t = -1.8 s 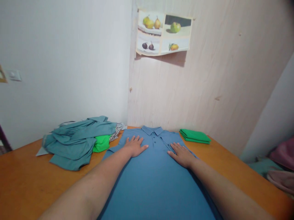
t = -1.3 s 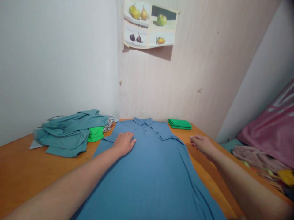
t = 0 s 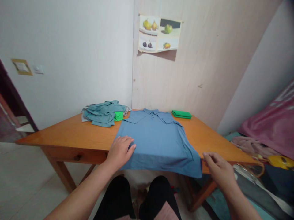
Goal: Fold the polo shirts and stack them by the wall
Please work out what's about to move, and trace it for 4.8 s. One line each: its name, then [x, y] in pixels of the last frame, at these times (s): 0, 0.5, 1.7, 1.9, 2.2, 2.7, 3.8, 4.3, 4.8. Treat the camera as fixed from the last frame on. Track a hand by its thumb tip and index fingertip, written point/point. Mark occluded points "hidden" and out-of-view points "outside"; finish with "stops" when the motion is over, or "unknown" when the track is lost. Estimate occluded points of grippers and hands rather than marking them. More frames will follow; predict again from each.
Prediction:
left hand: [135, 145]/[135, 142] [180, 183]/[182, 165] [167, 151]/[164, 143] [167, 151]/[163, 143] [167, 152]/[162, 143] [167, 152]/[162, 143] [145, 142]/[140, 136] stops
right hand: [205, 155]/[204, 159] [198, 170]/[195, 168] [226, 173]/[218, 164] [235, 168]/[229, 163] [198, 149]/[196, 143] [192, 150]/[194, 145] [218, 153]/[214, 150] [209, 165]/[206, 165] [226, 160]/[223, 164]

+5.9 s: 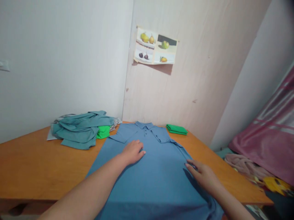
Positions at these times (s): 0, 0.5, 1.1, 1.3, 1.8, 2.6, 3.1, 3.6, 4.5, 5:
blue polo shirt: [149, 171] [148, 167] [146, 167] [146, 167] stops
right hand: [187, 165]/[185, 162] [184, 144]/[182, 145] [178, 146]/[177, 146] [178, 145]/[177, 146] [175, 145]/[175, 146] [174, 144]/[173, 143] [174, 144]/[173, 144] [174, 144]/[172, 144] [185, 144]/[185, 148] [183, 148]/[185, 150]

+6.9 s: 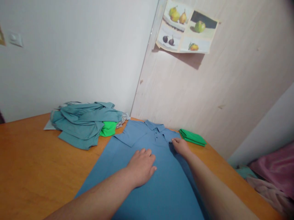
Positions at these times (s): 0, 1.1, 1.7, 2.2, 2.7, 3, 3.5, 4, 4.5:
right hand: [172, 140]/[171, 144] [169, 139]/[165, 137] [165, 138]/[163, 135] [160, 138]/[162, 135] [176, 137]/[175, 137] [169, 148]/[173, 143] [182, 149]/[184, 147] [186, 166]/[187, 158] [188, 184]/[189, 170]

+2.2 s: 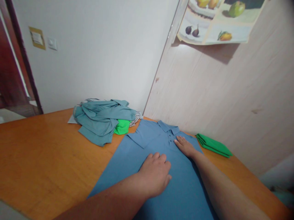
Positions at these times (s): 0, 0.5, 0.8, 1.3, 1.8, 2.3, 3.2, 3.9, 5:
blue polo shirt: [158, 174] [158, 174] [158, 174] [158, 174] [158, 174] [158, 174] [158, 174] [170, 179] [164, 185]
left hand: [172, 178]/[167, 172] [171, 177]/[167, 171] [171, 176]/[167, 171] [170, 176]/[166, 172] [171, 175]/[167, 171] [170, 174]/[167, 168] [167, 193]/[162, 178] outside outside
right hand: [174, 141]/[176, 137] [193, 142]/[191, 142] [184, 153]/[189, 148] [201, 157]/[202, 154] [206, 179]/[206, 168] [209, 202]/[209, 184] outside outside outside

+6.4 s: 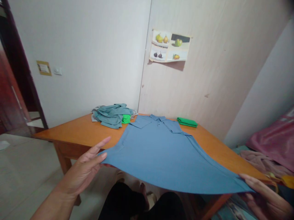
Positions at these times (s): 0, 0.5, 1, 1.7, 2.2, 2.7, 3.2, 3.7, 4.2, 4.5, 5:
blue polo shirt: [163, 153] [162, 145] [167, 131] [160, 127] [159, 132] [159, 135] stops
left hand: [107, 155]/[111, 142] [81, 135]/[88, 131] [115, 106]/[119, 103] [137, 102]/[136, 103] [137, 111]/[137, 111] [145, 114]/[143, 114] [159, 124]/[156, 121] [159, 125]/[154, 122] [156, 125]/[151, 121] stops

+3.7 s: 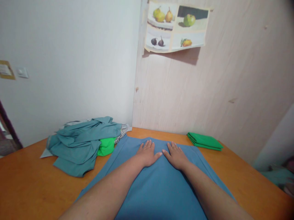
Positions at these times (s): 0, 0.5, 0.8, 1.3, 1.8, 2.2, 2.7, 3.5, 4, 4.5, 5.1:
left hand: [163, 153]/[155, 143] [159, 152]/[151, 142] [159, 152]/[151, 142] [160, 153]/[151, 143] [154, 150]/[149, 144] [130, 150]/[128, 158] [124, 165]/[124, 168] [122, 203]/[122, 174] [136, 212]/[135, 179] [134, 211]/[134, 179] outside/[208, 217]
right hand: [163, 151]/[168, 143] [162, 150]/[167, 144] [172, 149]/[178, 145] [178, 154]/[184, 149] [180, 155]/[186, 149] [181, 155]/[186, 149] [181, 156]/[186, 150] [188, 185]/[189, 169] [183, 202]/[182, 179] [213, 195]/[209, 180] outside

